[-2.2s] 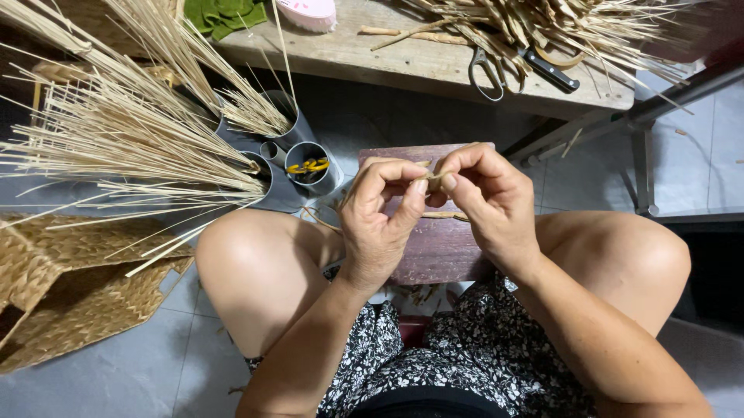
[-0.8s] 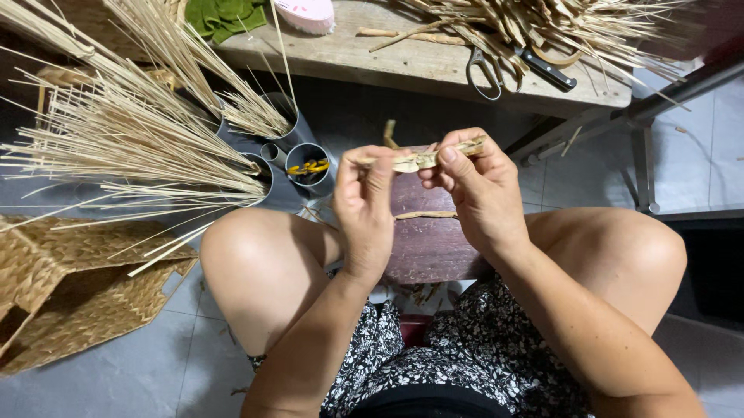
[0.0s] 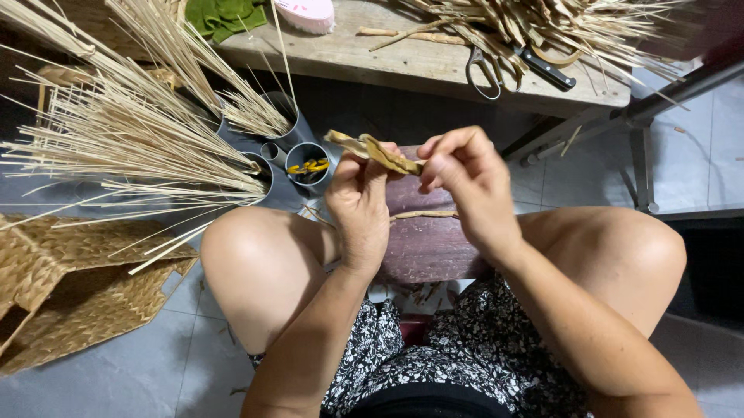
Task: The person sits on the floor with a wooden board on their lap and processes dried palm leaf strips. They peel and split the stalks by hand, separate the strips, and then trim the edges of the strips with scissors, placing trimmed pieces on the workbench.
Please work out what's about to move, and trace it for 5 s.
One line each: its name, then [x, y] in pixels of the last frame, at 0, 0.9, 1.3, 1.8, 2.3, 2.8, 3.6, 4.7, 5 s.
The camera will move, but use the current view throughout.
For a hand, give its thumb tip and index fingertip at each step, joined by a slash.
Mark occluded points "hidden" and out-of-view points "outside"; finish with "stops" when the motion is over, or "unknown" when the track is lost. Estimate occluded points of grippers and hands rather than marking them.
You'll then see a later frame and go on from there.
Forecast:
dried palm leaf stalk: [386, 156] [417, 156] [409, 159] [416, 158] [413, 165] [421, 163] [418, 169] [413, 164] [423, 160]
left hand: [384, 155]/[390, 150] [405, 157]/[404, 158] [384, 153]/[389, 151] [402, 161]/[397, 150] [399, 155]/[402, 159] [421, 168]/[418, 165] [405, 162]/[404, 158] [388, 154]/[390, 161] [415, 166]/[415, 161]
right hand: [428, 166]/[435, 149] [451, 144]/[441, 143] [456, 139]/[443, 143] [438, 150]/[436, 146] [443, 147]/[440, 147] [443, 147]/[440, 145] [433, 156]/[432, 156] [438, 153]/[434, 152] [447, 150]/[442, 148]

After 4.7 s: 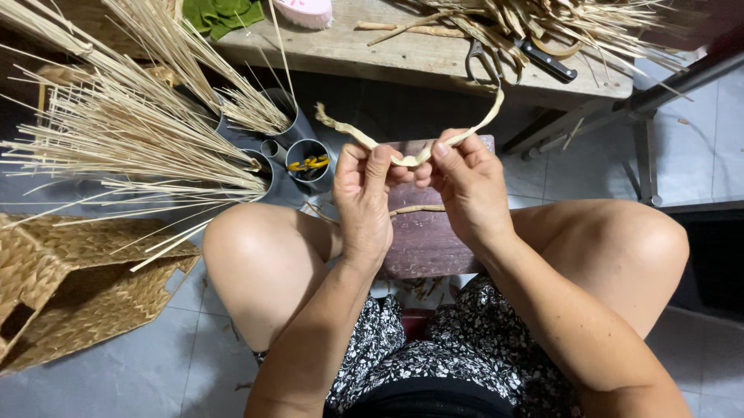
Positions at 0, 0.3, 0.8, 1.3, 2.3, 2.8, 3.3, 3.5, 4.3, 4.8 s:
dried palm leaf stalk: [412, 160] [422, 156] [419, 160] [412, 157] [422, 173] [380, 60] hidden hidden hidden hidden
dried palm leaf stalk: [407, 209] [407, 209] [407, 209] [407, 209] [407, 209] [407, 209] [394, 216] [398, 215] [459, 137] [434, 138]
left hand: [386, 150]/[388, 157] [413, 161]/[414, 156] [397, 154]/[401, 152] [393, 152]/[396, 156] [416, 189]/[414, 200] [266, 134]/[298, 123] [442, 219]/[436, 197] [438, 223]/[434, 205] [439, 163]/[437, 152] [428, 155]/[417, 147]
right hand: [437, 148]/[433, 147] [446, 146]/[441, 144] [436, 149]/[434, 145] [428, 156]/[430, 150] [440, 192]/[436, 142] [472, 73]/[473, 86] outside [521, 37]/[516, 25] [469, 139]/[471, 123] [440, 149]/[444, 132]

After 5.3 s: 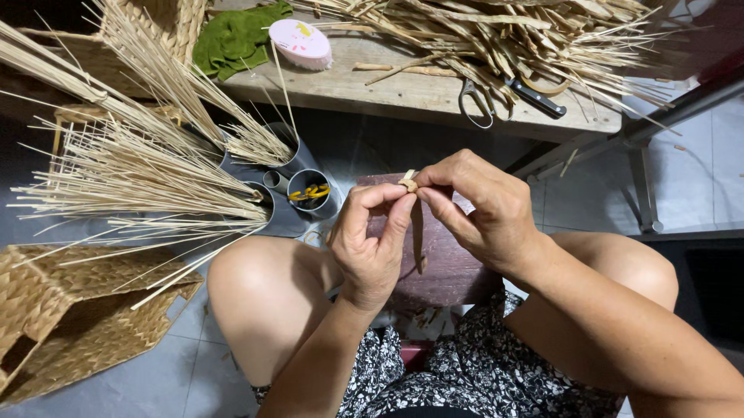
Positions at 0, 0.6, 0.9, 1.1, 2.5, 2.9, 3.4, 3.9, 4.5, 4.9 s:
dried palm leaf stalk: [416, 209] [414, 204] [407, 189] [408, 191] [397, 181] [390, 180] [390, 178] [388, 178] [401, 182] [394, 187]
left hand: [410, 196]/[398, 188] [414, 201]/[400, 200] [406, 192]/[395, 184] [405, 192]/[394, 185] [359, 177]/[362, 169] [365, 172]/[373, 164] [356, 174]/[358, 163] [359, 172]/[367, 165] [393, 182]/[388, 171] [373, 175]/[375, 172]
right hand: [421, 191]/[424, 179] [420, 182]/[420, 185] [419, 185]/[417, 183] [414, 193]/[416, 180] [428, 164]/[424, 158] [438, 155]/[431, 151] [424, 158]/[419, 157] [423, 165]/[423, 155] [412, 166]/[419, 163] [404, 183]/[409, 174]

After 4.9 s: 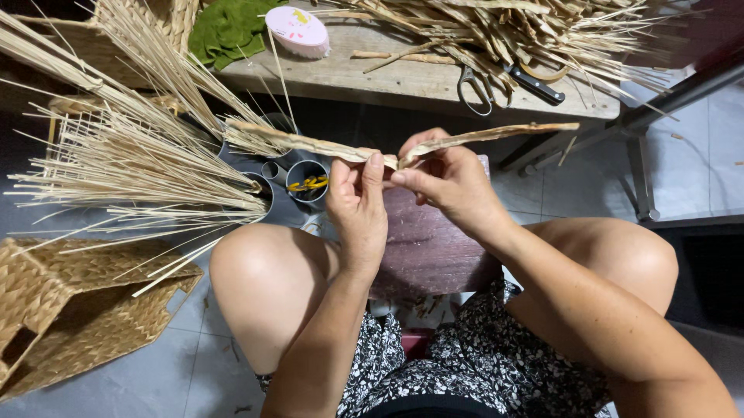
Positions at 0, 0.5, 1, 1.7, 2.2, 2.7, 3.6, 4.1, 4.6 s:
left hand: [374, 159]/[376, 156] [405, 167]/[400, 159] [380, 160]/[382, 153] [386, 161]/[389, 159] [392, 163]/[389, 156] [380, 163]/[383, 157] [382, 162]/[387, 167] [384, 162]/[386, 162] [393, 163]/[394, 164]
right hand: [405, 166]/[410, 158] [418, 152]/[417, 154] [436, 136]/[426, 138] [428, 145]/[429, 142] [419, 153]/[420, 153] [412, 165]/[414, 161] [419, 158]/[421, 159] [423, 155]/[424, 151] [425, 155]/[427, 154]

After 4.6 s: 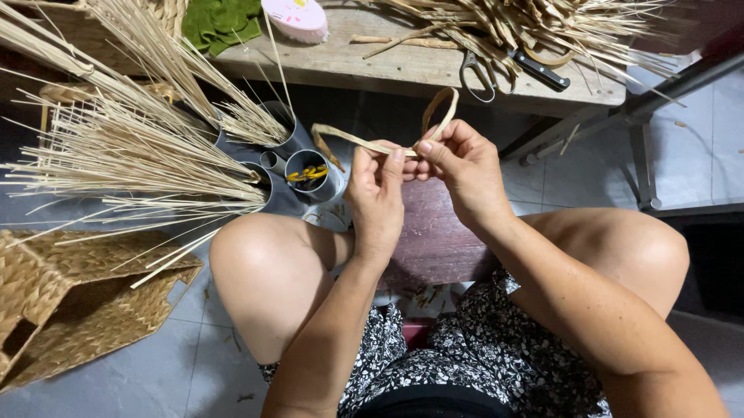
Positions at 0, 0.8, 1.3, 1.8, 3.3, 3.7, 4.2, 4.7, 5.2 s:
dried palm leaf stalk: [413, 152] [413, 146] [403, 152] [410, 148] [389, 140] [389, 141] [387, 131] [388, 145] [388, 145]
left hand: [395, 149]/[395, 150] [374, 145]/[377, 145] [409, 162]/[411, 163] [421, 178]/[420, 182] [303, 125]/[322, 117] [303, 132]/[319, 119] unknown
right hand: [427, 141]/[429, 141] [454, 125]/[451, 127] [450, 143]/[443, 140] [426, 163]/[427, 166] [548, 139]/[538, 141] [549, 133]/[544, 136] stops

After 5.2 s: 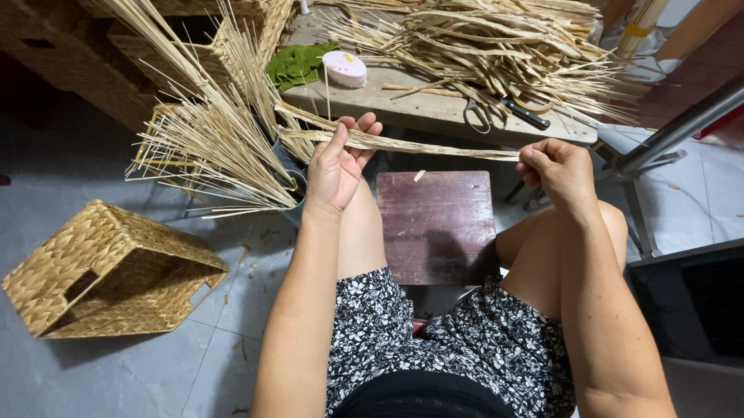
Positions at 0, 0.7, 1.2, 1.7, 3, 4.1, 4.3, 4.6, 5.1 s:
dried palm leaf stalk: [399, 145] [399, 146] [398, 146] [399, 145] [399, 146] [399, 147] [399, 147] [406, 141] [475, 162]
left hand: [340, 127]/[351, 122] [339, 127]/[350, 123] [339, 127]/[350, 123] [338, 128]/[349, 124] [337, 126]/[349, 123] [340, 128]/[350, 125] [340, 128]/[351, 124] [329, 123]/[327, 113] [459, 142]/[459, 115]
right hand: [527, 149]/[522, 156] [527, 148]/[521, 153] [526, 148]/[521, 153] [525, 148]/[521, 153] [528, 147]/[522, 151] [528, 147]/[522, 153] [528, 147]/[522, 153] [535, 149]/[529, 154] [509, 149]/[502, 153]

